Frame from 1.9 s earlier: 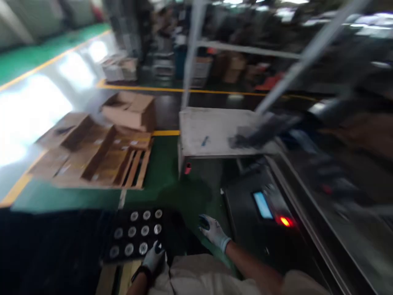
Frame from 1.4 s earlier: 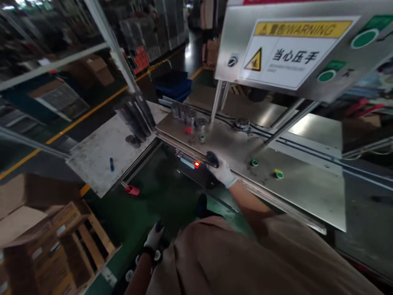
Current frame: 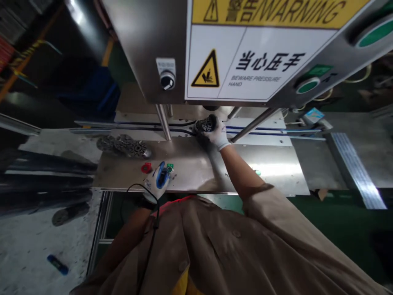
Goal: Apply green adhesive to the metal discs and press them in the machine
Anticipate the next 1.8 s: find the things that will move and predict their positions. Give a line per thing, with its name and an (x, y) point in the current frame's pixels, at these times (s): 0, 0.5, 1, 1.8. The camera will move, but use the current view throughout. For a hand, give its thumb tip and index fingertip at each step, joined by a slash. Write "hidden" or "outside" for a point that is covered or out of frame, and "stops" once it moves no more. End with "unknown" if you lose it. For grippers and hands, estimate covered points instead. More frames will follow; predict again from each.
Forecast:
round slotted metal disc: (208, 125) (203, 122) (200, 125) (236, 182)
left hand: (166, 175)/(162, 163) (170, 175)/(166, 164) (171, 174)/(164, 163) (175, 183)/(173, 171)
right hand: (200, 131)/(208, 116) (196, 130)/(205, 113) (193, 128)/(198, 115) (227, 183)/(233, 170)

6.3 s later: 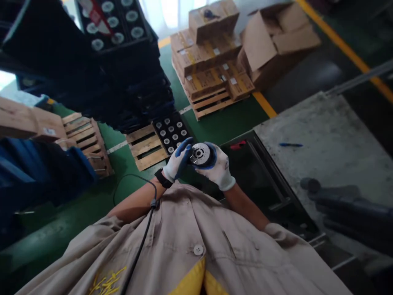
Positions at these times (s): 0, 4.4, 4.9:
red adhesive bottle with white label: (96, 16) (166, 122) (168, 115)
left hand: (190, 147)/(193, 136) (163, 120)/(162, 121) (165, 128)/(160, 125)
right hand: (193, 165)/(203, 144) (173, 121)/(170, 122) (170, 116)/(169, 115)

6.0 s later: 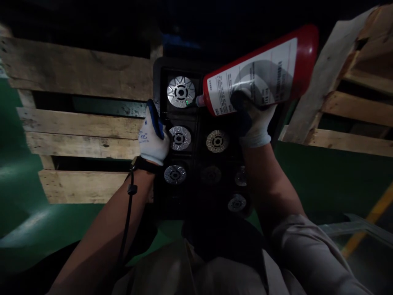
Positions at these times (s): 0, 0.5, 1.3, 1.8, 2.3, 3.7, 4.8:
red adhesive bottle with white label: (258, 74) (252, 68) (241, 58) (246, 51) (253, 46) (271, 53) hidden
right hand: (235, 95)/(252, 84) (229, 92)/(245, 80) (214, 86)/(235, 75) (212, 78)/(230, 65) (216, 75)/(230, 61) (233, 80)/(253, 68) unknown

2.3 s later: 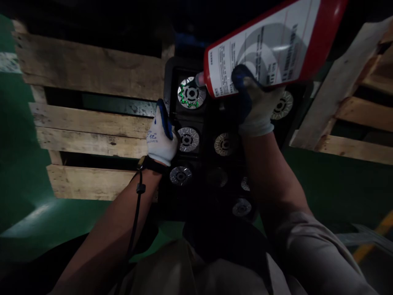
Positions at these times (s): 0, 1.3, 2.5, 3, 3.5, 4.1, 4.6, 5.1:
red adhesive bottle with white label: (271, 47) (291, 55) hidden (331, 101) (326, 99) (321, 90) (319, 81) (324, 76)
left hand: (175, 125)/(164, 100) (171, 126)/(159, 99) (171, 126)/(157, 96) (168, 122)/(151, 96) (168, 122)/(152, 97) (165, 123)/(152, 96) (165, 126)/(153, 95) (165, 126)/(153, 95)
right hand: (230, 76)/(244, 62) (248, 83)/(269, 70) unknown

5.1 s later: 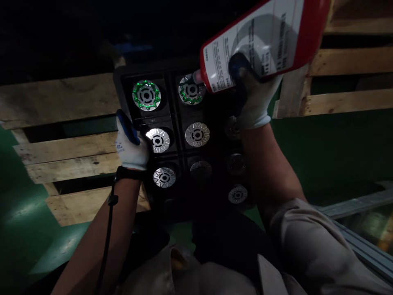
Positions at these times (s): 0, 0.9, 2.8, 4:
red adhesive bottle with white label: (262, 42) (279, 42) (348, 71) (329, 66)
left hand: (139, 135)/(118, 109) (138, 132)/(117, 110) (132, 135)/(110, 110) (130, 135)/(109, 111)
right hand: (237, 67)/(262, 44) (242, 69)/(280, 49) (320, 86)/(334, 73) (299, 82)/(312, 75)

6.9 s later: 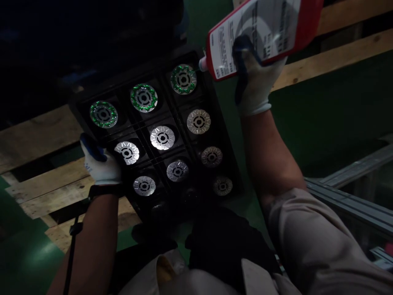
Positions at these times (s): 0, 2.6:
red adhesive bottle with white label: (263, 32) (167, 126)
left hand: (106, 153)/(82, 135) (122, 151)/(106, 136)
right hand: (234, 55)/(262, 35) (159, 147)/(169, 122)

